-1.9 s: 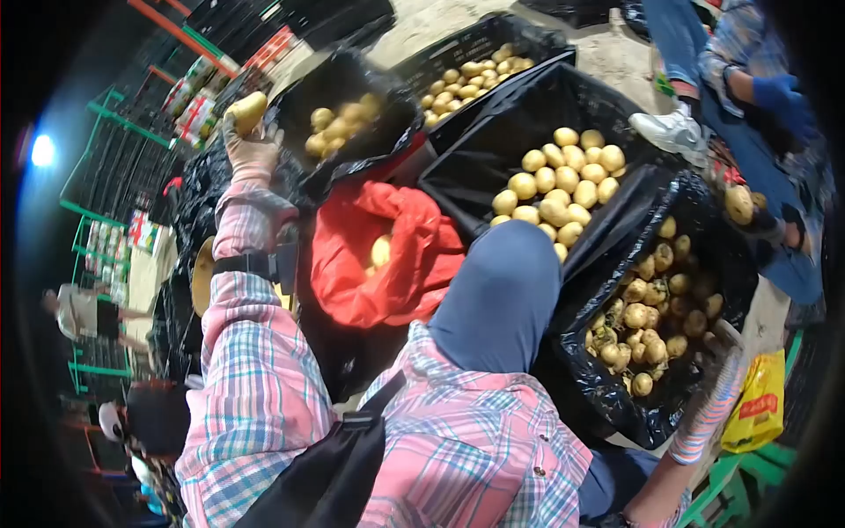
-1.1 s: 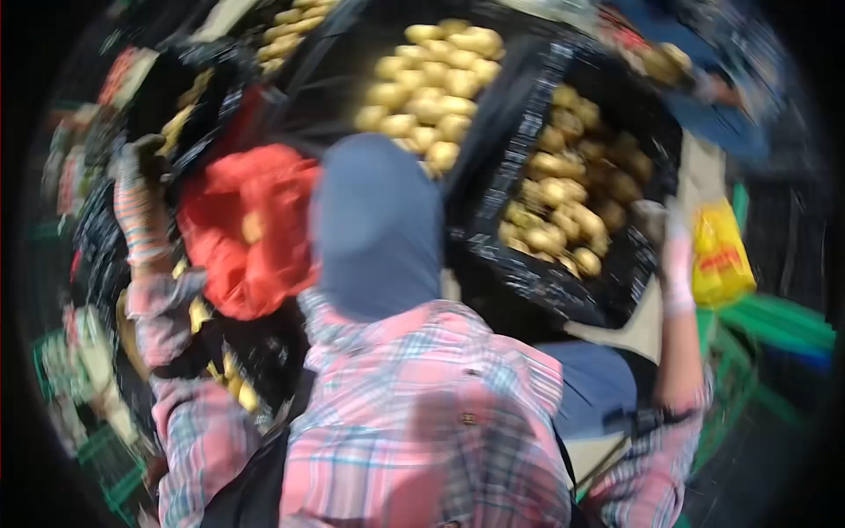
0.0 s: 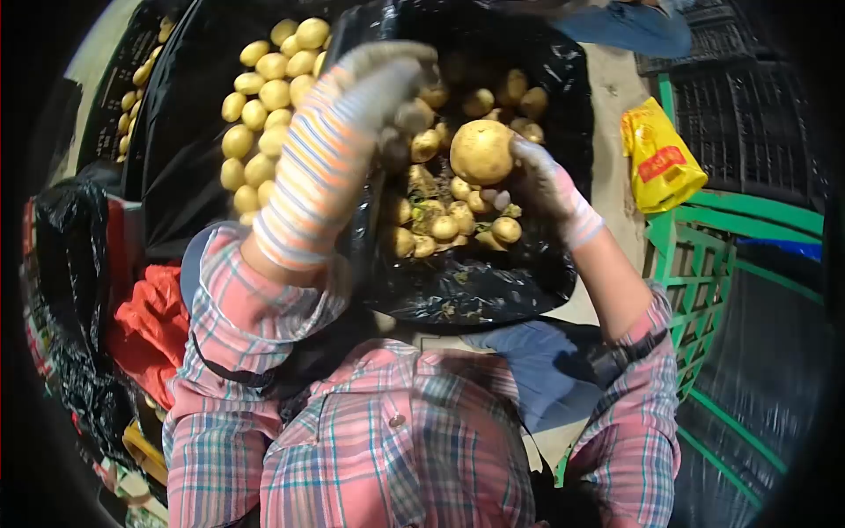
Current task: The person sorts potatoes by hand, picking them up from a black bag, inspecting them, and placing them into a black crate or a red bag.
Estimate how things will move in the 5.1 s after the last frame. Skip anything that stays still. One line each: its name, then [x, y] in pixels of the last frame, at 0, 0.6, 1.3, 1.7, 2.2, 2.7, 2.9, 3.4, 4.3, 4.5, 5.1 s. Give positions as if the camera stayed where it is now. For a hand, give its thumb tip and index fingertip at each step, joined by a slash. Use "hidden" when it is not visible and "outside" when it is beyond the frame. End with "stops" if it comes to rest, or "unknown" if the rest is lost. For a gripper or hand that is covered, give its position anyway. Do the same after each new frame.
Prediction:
large round yellow potato: [482, 152] [570, 240] [565, 249] [530, 239] [575, 238] [581, 242] [580, 244] [537, 209] [464, 181] [470, 211] [431, 153]
small yellow potato: hidden hidden hidden hidden hidden hidden hidden hidden [521, 167] [531, 145] [503, 131]
left hand: [413, 71]/[435, 62] [569, 279]/[545, 161] [559, 320]/[567, 190] [576, 287]/[563, 187] [591, 273]/[548, 181] [585, 301]/[572, 167] [575, 310]/[575, 175] [560, 238]/[541, 135] [428, 123]/[469, 107] [466, 141]/[489, 137] [439, 112]/[442, 77]
right hand: [513, 135]/[480, 130] [590, 240]/[598, 180] [624, 206]/[575, 193] [598, 225]/[510, 208] [570, 293]/[613, 175] [600, 291]/[608, 187] [619, 286]/[599, 185] [588, 225]/[572, 182] [482, 211]/[491, 187] [552, 174]/[536, 170] [489, 194]/[483, 186]

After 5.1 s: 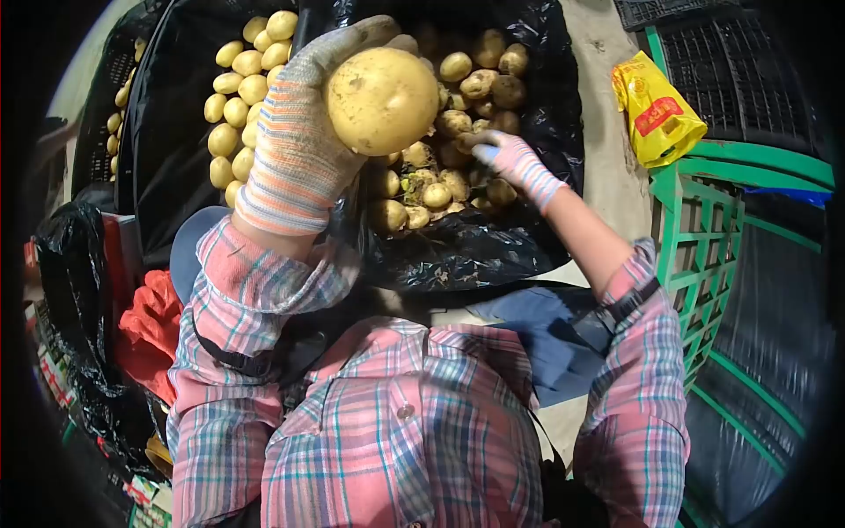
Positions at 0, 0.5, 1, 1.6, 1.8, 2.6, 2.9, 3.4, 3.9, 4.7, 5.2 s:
large round yellow potato: [382, 100] [318, 69] [341, 86] [465, 245] [472, 192] [472, 302] [484, 340] [244, 397] [45, 327] hidden hidden
mud-patched yellow potato: hidden hidden [425, 127] [529, 164] [539, 164] [589, 161] [537, 213] [616, 152] [561, 160] [546, 189] [539, 174]
small oval yellow potato: hidden [438, 167] [457, 160] [582, 212] [575, 215] [571, 260] [520, 295] [138, 317] [61, 301] hidden hidden
left hand: [376, 54]/[385, 27] [253, 39]/[273, 16] [307, 29]/[332, 14] [524, 209]/[538, 126] [536, 244]/[528, 100] [531, 274]/[526, 199] [522, 298]/[538, 240] [127, 356]/[201, 280] unknown
right hand: [473, 152]/[468, 145] [419, 138]/[420, 146] [440, 102]/[409, 121] [525, 239]/[544, 97] [496, 234]/[558, 95] [642, 209]/[575, 109] [568, 274]/[535, 145] [686, 187]/[609, 108] [639, 184]/[550, 113] [590, 145]/[567, 138] [543, 178]/[565, 133]

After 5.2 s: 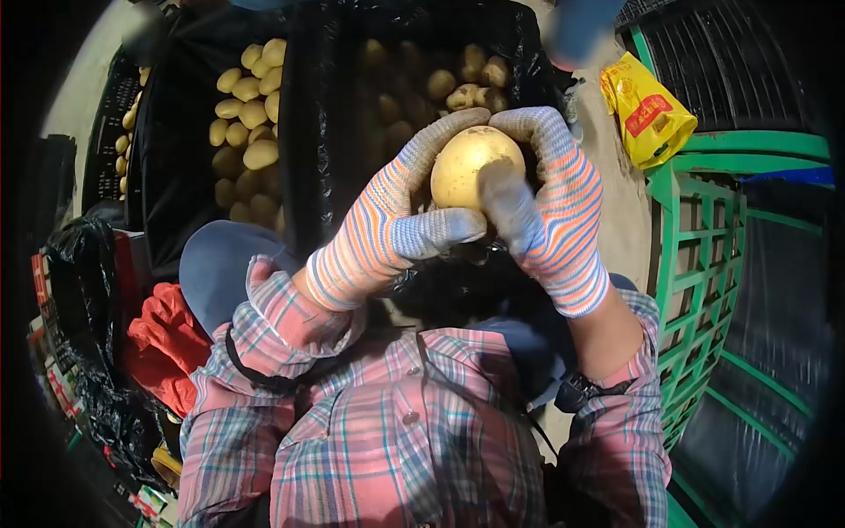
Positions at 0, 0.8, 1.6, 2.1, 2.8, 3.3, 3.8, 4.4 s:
mud-patched yellow potato: [475, 169] [463, 179] [454, 182] [428, 195] [485, 184] [487, 187] [481, 192] [482, 195]
left hand: [487, 226]/[470, 119] [489, 251]/[466, 108] [490, 254]/[453, 108] [426, 171]/[427, 132] [456, 206]/[474, 125] [489, 254]/[480, 118] [481, 235]/[481, 135] [492, 247]/[484, 137]
right hand: [473, 171]/[500, 129] [493, 172]/[506, 133] [493, 189]/[479, 140] [443, 244]/[458, 147] [468, 228]/[509, 141] [495, 233]/[530, 142] [508, 218]/[523, 164] [527, 214]/[528, 166]

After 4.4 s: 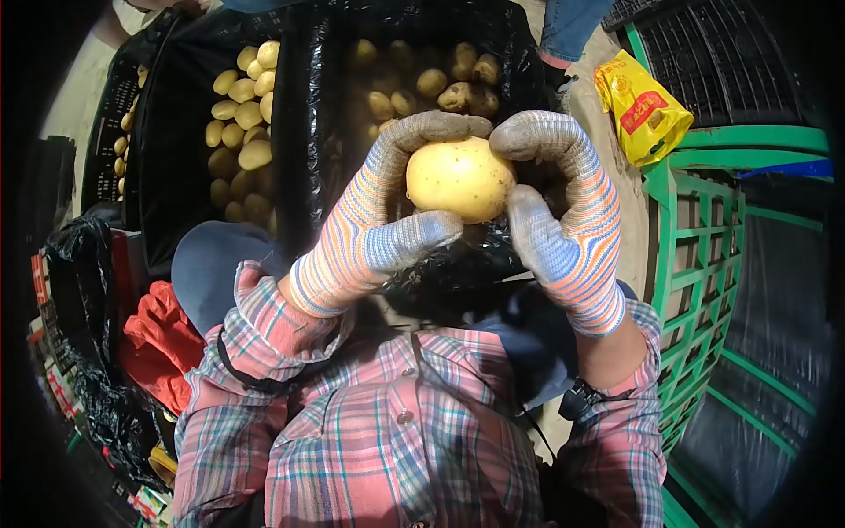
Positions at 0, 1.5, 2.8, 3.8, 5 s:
left hand: [466, 226]/[461, 122] [463, 227]/[474, 134] [469, 233]/[476, 138] [464, 244]/[444, 96] [474, 248]/[470, 125]
right hand: [508, 198]/[507, 149] [518, 199]/[508, 159] [511, 191]/[512, 159] [483, 218]/[496, 123] [511, 202]/[504, 143]

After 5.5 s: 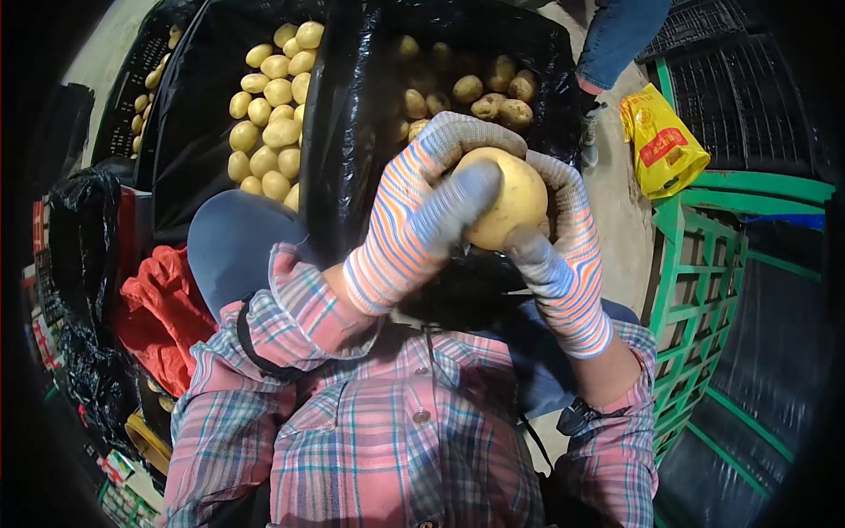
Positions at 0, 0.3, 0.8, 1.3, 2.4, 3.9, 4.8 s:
mud-patched yellow potato: [504, 198] [500, 189] [506, 204] [494, 214] [532, 198] [511, 192] [461, 157]
left hand: [500, 170]/[507, 145] [525, 235]/[503, 141] [510, 234]/[512, 150] [482, 156]/[494, 161] [524, 241]/[519, 139] [526, 262]/[517, 136] [480, 219]/[454, 104]
right hand: [518, 243]/[517, 157] [524, 224]/[519, 156] [517, 245]/[529, 157] [482, 256]/[507, 170] [564, 180]/[555, 149] [536, 218]/[549, 175] [489, 246]/[509, 215]

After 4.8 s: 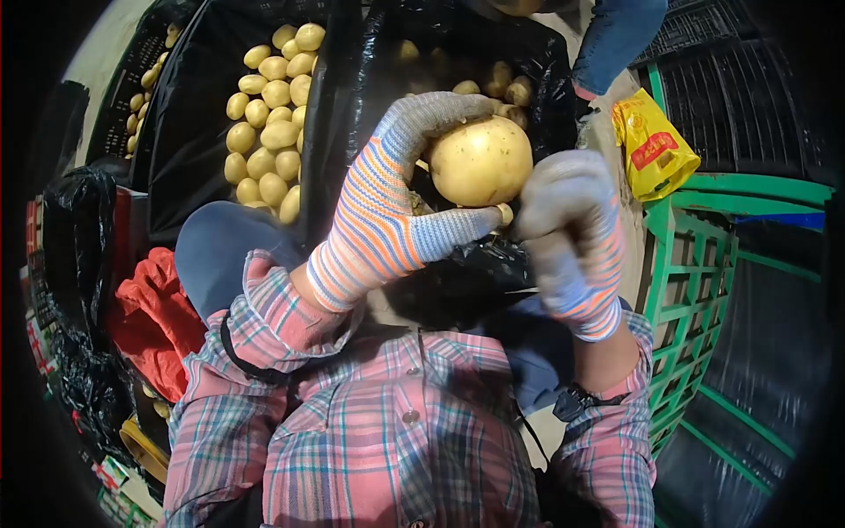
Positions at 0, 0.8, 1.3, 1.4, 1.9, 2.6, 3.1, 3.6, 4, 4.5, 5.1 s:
mud-patched yellow potato: [481, 161] [432, 168] [432, 182] [418, 175] [367, 193] [143, 118] hidden hidden hidden hidden hidden
smooth oval yellow potato: hidden hidden hidden hidden hidden hidden [492, 211] [488, 209] [472, 157] [484, 161] [475, 144]
left hand: [498, 220]/[475, 111] [385, 131]/[437, 126] [383, 173]/[439, 124] [362, 164]/[430, 121] [358, 147]/[389, 147] [119, 117]/[139, 98] [128, 72]/[149, 39] [325, 61]/[361, 59] [459, 182]/[467, 116] [492, 223]/[479, 117] [478, 163]/[475, 99]
right hand: [508, 244]/[527, 216] [410, 182]/[462, 126] [461, 97]/[460, 104] [448, 101]/[451, 103] [395, 135]/[403, 123] [444, 132]/[440, 143] [513, 149]/[511, 147] [489, 213]/[489, 196] [485, 189]/[481, 116] [544, 121]/[493, 122] [485, 200]/[527, 112]

